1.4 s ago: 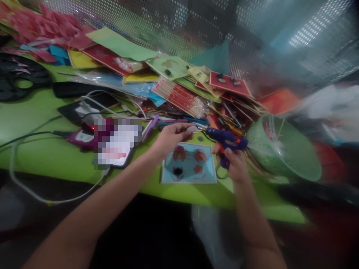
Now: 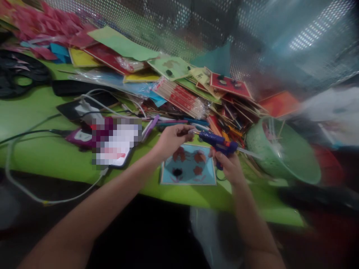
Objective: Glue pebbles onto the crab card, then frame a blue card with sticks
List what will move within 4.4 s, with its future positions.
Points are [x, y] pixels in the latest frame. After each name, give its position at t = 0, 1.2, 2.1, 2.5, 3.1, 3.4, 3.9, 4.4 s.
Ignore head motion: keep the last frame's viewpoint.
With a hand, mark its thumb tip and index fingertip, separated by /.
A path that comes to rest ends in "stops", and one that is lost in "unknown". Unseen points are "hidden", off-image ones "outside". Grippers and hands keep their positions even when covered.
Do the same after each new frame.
left hand: [195, 136]/[195, 129] [197, 135]/[196, 131] [195, 136]/[195, 130] [195, 137]/[195, 131] [196, 135]/[195, 130] [196, 135]/[195, 130] [192, 127]/[194, 128] [192, 131]/[195, 130]

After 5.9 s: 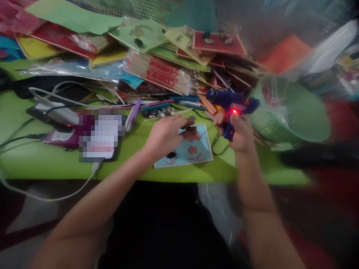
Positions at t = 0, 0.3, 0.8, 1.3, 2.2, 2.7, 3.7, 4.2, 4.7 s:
blue hot glue gun: [231, 104] [235, 104] [239, 103] [239, 103] [240, 102] [238, 102] [240, 101] [246, 105] [305, 154]
gray-brown pebble: [190, 123] [192, 142] [192, 149] [193, 149] [193, 149] [193, 150] [193, 149] [190, 151] [190, 151]
left hand: [191, 132]/[193, 127] [195, 145]/[197, 143] [197, 150]/[195, 150] [195, 150]/[194, 148] [193, 156]/[196, 148] [193, 160]/[197, 151] [193, 158]/[197, 152] [180, 150]/[189, 139] [158, 141]/[160, 131]
right hand: [234, 112]/[220, 124] [238, 111]/[220, 122] [242, 109]/[223, 124] [240, 111]/[225, 125] [240, 110]/[224, 122] [238, 109]/[224, 123] [240, 109]/[224, 122] [247, 112]/[231, 120] [307, 158]/[288, 159]

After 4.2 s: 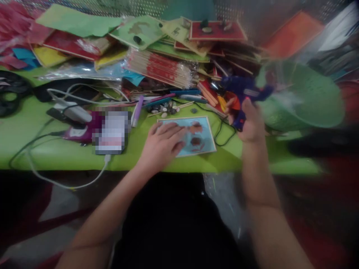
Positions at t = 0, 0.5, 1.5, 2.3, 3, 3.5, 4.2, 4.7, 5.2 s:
blue hot glue gun: [245, 91] [310, 138] [262, 140] hidden hidden hidden hidden hidden hidden
left hand: [182, 141]/[190, 130] [162, 135]/[163, 125] [157, 136]/[161, 128] [153, 135]/[157, 127] stops
right hand: [245, 98]/[230, 108] [311, 142]/[292, 145] [273, 134]/[272, 138] [232, 126]/[229, 123] [229, 124]/[228, 125] [229, 119]/[228, 121] [230, 121]/[228, 122] [230, 121]/[229, 123] [226, 115]/[227, 116]

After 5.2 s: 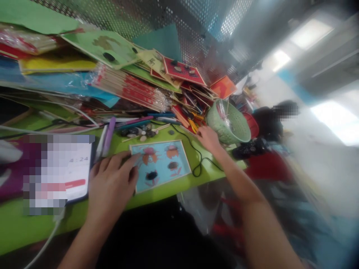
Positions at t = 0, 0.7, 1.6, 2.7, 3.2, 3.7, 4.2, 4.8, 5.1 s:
bunch of blue and black pens: [165, 117] [165, 117] [156, 117] [212, 145] [214, 160] [211, 153] [211, 152] [210, 150] [208, 148]
left hand: [134, 165]/[139, 155] [133, 165]/[140, 155] [137, 166]/[143, 156] [141, 168]/[144, 156] [146, 172]/[151, 157] stops
right hand: [196, 135]/[196, 136] [191, 127]/[191, 126] [161, 121]/[159, 113] [213, 151]/[208, 136] [216, 165]/[213, 156] [214, 160]/[210, 152] [213, 159]/[209, 151] [213, 158]/[209, 150] [212, 156]/[208, 148]

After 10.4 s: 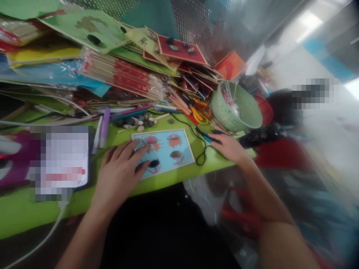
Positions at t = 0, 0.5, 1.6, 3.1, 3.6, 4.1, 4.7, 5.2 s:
bunch of blue and black pens: [208, 137] [216, 132] [184, 147] [157, 105] [164, 108] stops
left hand: [147, 160]/[150, 147] [147, 161]/[150, 147] [151, 133]/[149, 146] [124, 133]/[126, 140] [127, 135]/[126, 140] [133, 139]/[132, 144] stops
right hand: [214, 145]/[209, 138] [215, 137]/[211, 128] [195, 156]/[185, 141] [166, 107]/[161, 97] [185, 105]/[180, 101] [203, 126]/[199, 125] [203, 126]/[201, 126] [202, 123]/[201, 122]

